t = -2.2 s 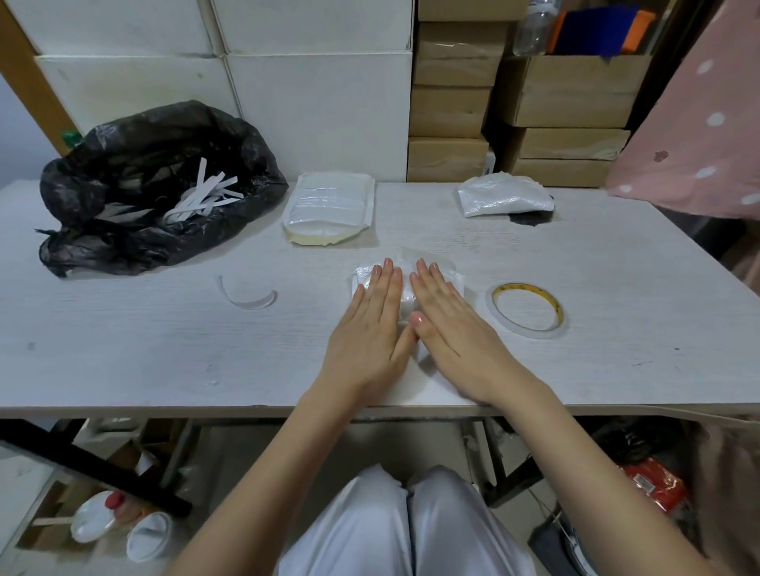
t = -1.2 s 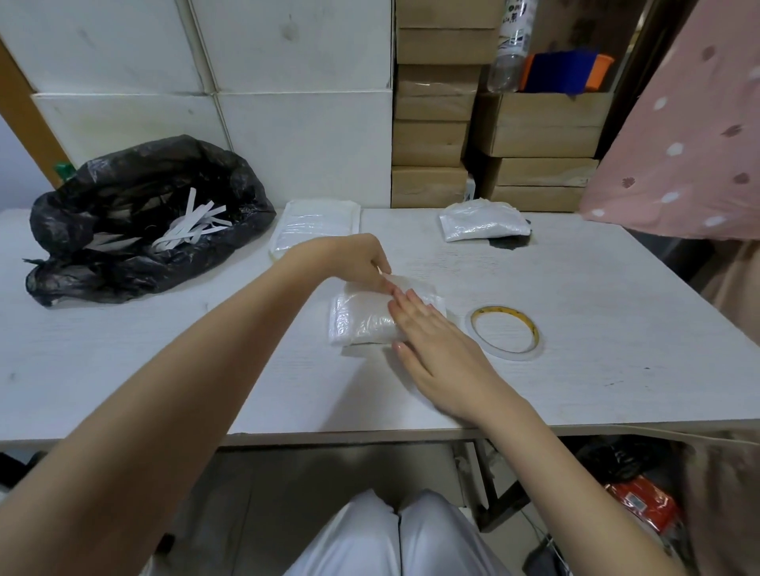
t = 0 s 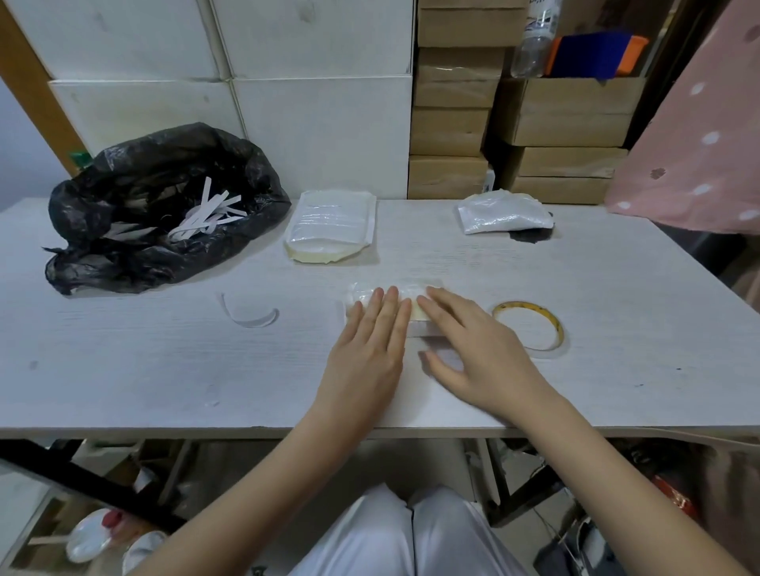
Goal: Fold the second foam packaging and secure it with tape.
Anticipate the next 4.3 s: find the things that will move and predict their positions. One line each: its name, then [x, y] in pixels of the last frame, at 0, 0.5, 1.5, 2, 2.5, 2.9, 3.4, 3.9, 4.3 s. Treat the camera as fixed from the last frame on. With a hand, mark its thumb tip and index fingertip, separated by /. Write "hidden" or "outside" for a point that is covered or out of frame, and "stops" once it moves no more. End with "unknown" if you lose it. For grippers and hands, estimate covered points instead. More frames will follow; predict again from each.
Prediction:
white foam packaging pouch: [404, 310] [399, 308] [405, 308] [407, 309] [413, 312] [421, 310] [416, 309] [400, 310] [398, 315]
roll of double-sided tape: [527, 328] [527, 328] [527, 328] [527, 328] [527, 328] [527, 328] [466, 246] [413, 277] [423, 275]
left hand: [388, 345]/[396, 303] [402, 351]/[399, 311] [399, 327]/[396, 297] [393, 311]/[398, 287] [401, 302]/[401, 291] [394, 300]/[398, 273] [377, 324]/[399, 314] [378, 268]/[375, 274] [379, 283]/[381, 288]
right hand: [424, 350]/[420, 301] [404, 318]/[400, 265] [400, 329]/[401, 275] [401, 322]/[409, 277] [506, 279]/[480, 273] [501, 353]/[534, 283] [461, 258]/[450, 235] [388, 272]/[416, 266] [387, 282]/[437, 248]

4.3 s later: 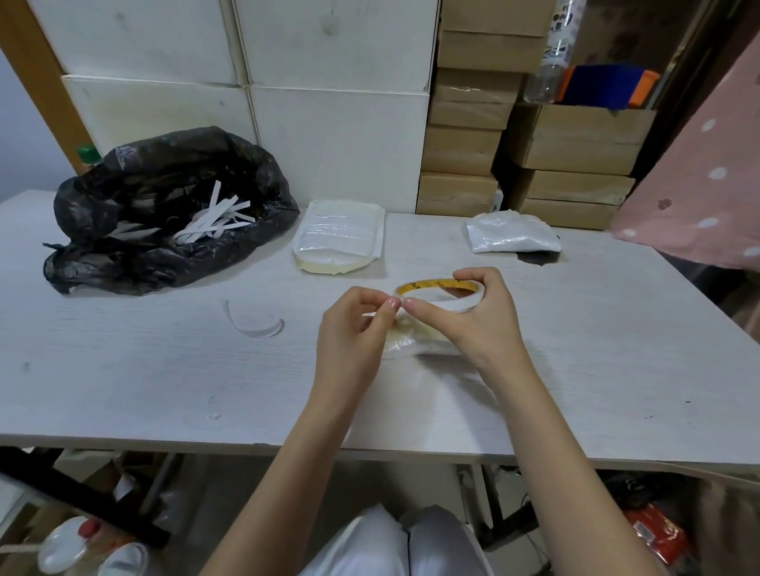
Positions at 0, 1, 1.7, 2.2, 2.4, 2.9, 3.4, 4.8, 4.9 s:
white foam packaging pouch: [411, 335] [386, 329] [386, 333] [408, 333] [409, 330] stops
roll of double-sided tape: [439, 296] [441, 295] [426, 299] [419, 298] [421, 299] [421, 295] [410, 288] [480, 304] [479, 307]
left hand: [393, 300]/[395, 306] [369, 290]/[367, 303] [361, 320]/[355, 327] [359, 320]/[375, 316] [354, 321]/[366, 311] [356, 330]/[383, 325] [360, 339]/[376, 344] [362, 333]/[397, 324] [362, 335]/[394, 321]
right hand: [402, 300]/[452, 268] [384, 297]/[462, 269] [374, 311]/[449, 268] [367, 306]/[443, 267] [378, 308]/[441, 267] [379, 317]/[444, 256] [360, 299]/[428, 265] [453, 315]/[482, 282] [452, 321]/[482, 290]

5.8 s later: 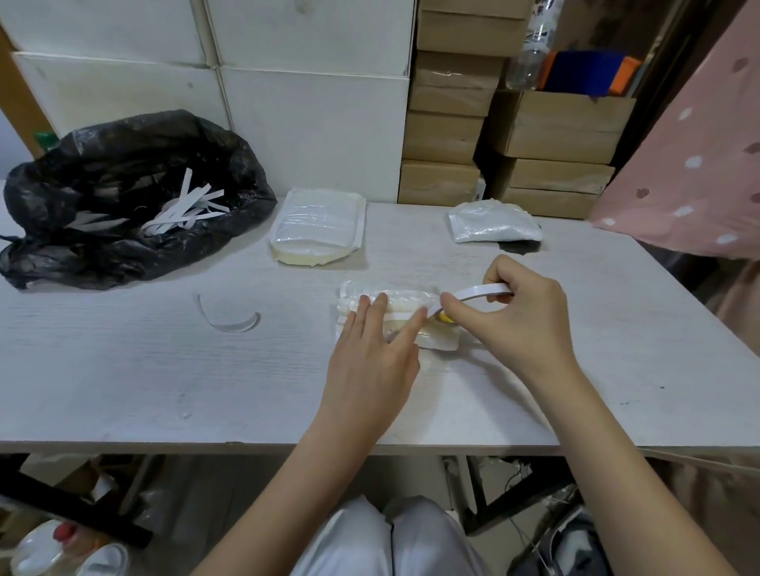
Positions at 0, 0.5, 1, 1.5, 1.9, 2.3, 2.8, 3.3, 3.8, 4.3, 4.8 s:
roll of double-sided tape: [479, 302] [497, 288] [504, 312] [503, 331] [499, 333] [498, 332] [501, 339] [539, 337] [512, 337] [531, 330] [531, 330]
white tape backing strip: [392, 316] [395, 314] [399, 315] [403, 317] [405, 316] [402, 310] [408, 310] [410, 304] [406, 300] [408, 301] [420, 301]
left hand: [402, 349]/[410, 320] [409, 358]/[407, 328] [413, 351]/[413, 315] [411, 365]/[415, 329] [404, 361]/[421, 317] [412, 364]/[420, 303] [441, 361]/[433, 323] [438, 354]/[439, 306] [444, 348]/[444, 269] [427, 322]/[421, 318] [434, 305]/[394, 312]
right hand: [441, 295]/[497, 304] [454, 281]/[501, 279] [458, 312]/[511, 319] [471, 319]/[465, 321] [475, 321]/[461, 325] [461, 318]/[448, 307] [463, 317]/[457, 325] [513, 320]/[512, 294] [488, 314]/[497, 319] [465, 309]/[463, 325] [451, 313]/[443, 314]

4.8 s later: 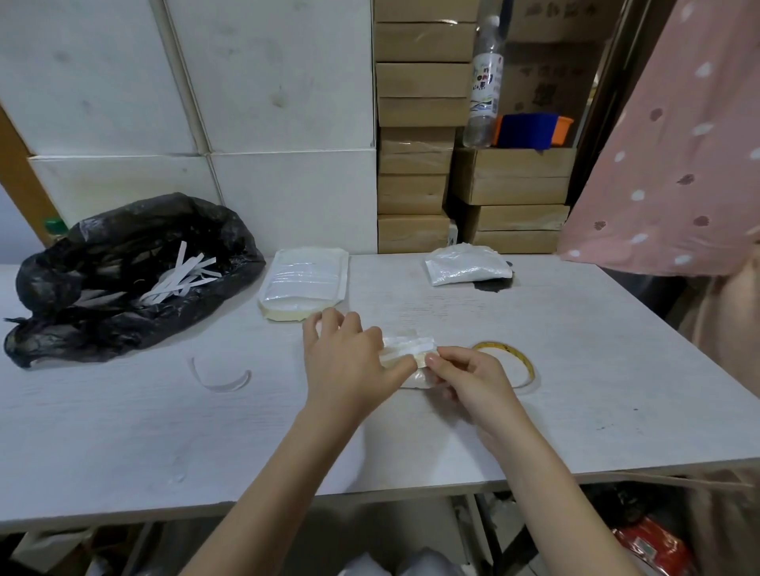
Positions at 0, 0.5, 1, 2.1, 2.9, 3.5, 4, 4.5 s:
white foam packaging pouch: [382, 361] [387, 358] [388, 358] [388, 358] [398, 363] [385, 360] stops
white tape backing strip: [397, 347] [422, 340] [427, 342] [424, 344] [397, 339] [322, 335] [212, 360] [239, 377]
left hand: [409, 350]/[375, 359] [429, 335]/[426, 338] [429, 335]/[430, 343] [426, 329]/[424, 338] [377, 322]/[385, 330] [306, 293]/[297, 301] [212, 307]/[225, 316] [236, 349]/[245, 319]
right hand: [427, 356]/[419, 357] [435, 345]/[430, 343] [434, 341]/[431, 347] [433, 341]/[426, 351] [445, 361]/[414, 331] [441, 367]/[408, 357] [435, 369]/[401, 353] [433, 355]/[404, 354]

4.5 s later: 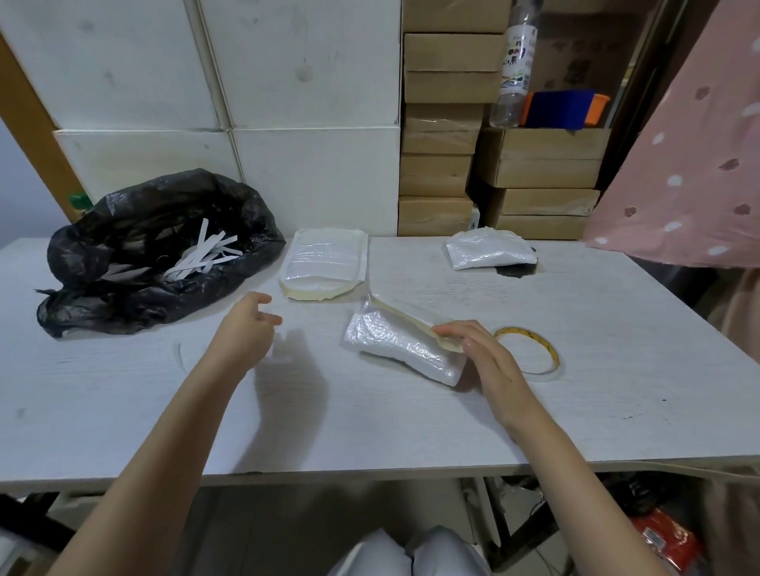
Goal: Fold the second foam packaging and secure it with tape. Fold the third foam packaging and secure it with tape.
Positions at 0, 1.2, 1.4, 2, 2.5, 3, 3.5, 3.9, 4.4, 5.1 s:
white foam packaging pouch: [406, 340] [406, 349] [407, 349] [408, 352] [408, 353] [416, 293] [416, 244] stops
white tape backing strip: [264, 354] [245, 362] stops
left hand: [259, 326]/[268, 297] [348, 330]/[348, 329] [353, 319]/[361, 306] [402, 329]/[388, 301] [388, 334]/[359, 364] [403, 290]/[377, 299] [407, 241]/[390, 249] [401, 238]/[387, 245] [320, 225]/[320, 224] [303, 261]/[287, 255]
right hand: [459, 338]/[429, 336] [442, 316]/[449, 316] [447, 306]/[445, 306] [418, 334]/[423, 304] [431, 333]/[443, 365] [427, 293]/[444, 307] [433, 234]/[452, 232] [430, 235]/[445, 238] [388, 206]/[394, 217] [353, 265]/[359, 272]

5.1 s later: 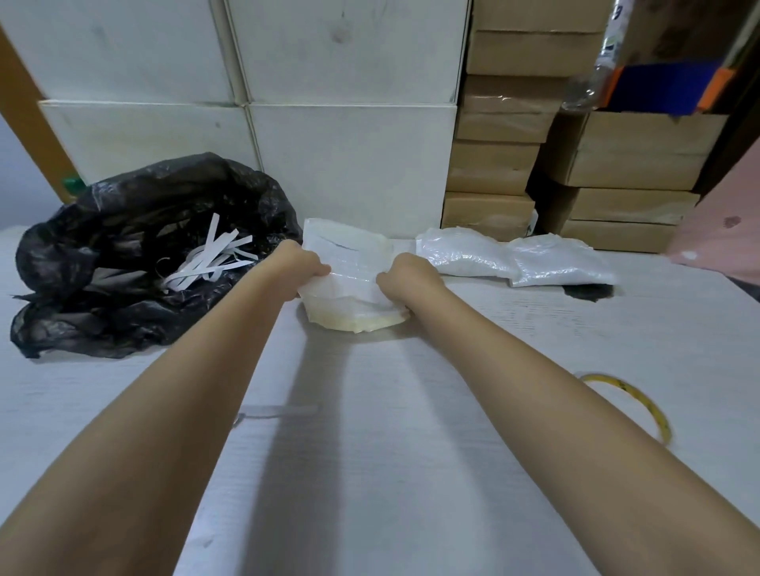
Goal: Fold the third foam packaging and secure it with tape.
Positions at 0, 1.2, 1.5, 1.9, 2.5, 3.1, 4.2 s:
white foam packaging pouch: [353, 276] [483, 450] [478, 458] [478, 460] [481, 445] [470, 367] [472, 378]
left hand: [329, 270]/[310, 261] [437, 429]/[398, 431] [434, 432]/[397, 423] [411, 412]/[376, 385] [416, 489]/[427, 450] [406, 360]/[404, 346] [406, 362]/[401, 323]
right hand: [389, 277]/[397, 287] [530, 417]/[538, 410] [523, 423]/[537, 414] [559, 417]/[547, 397] [535, 487]/[516, 448] [508, 373]/[521, 378] [454, 409]/[442, 345]

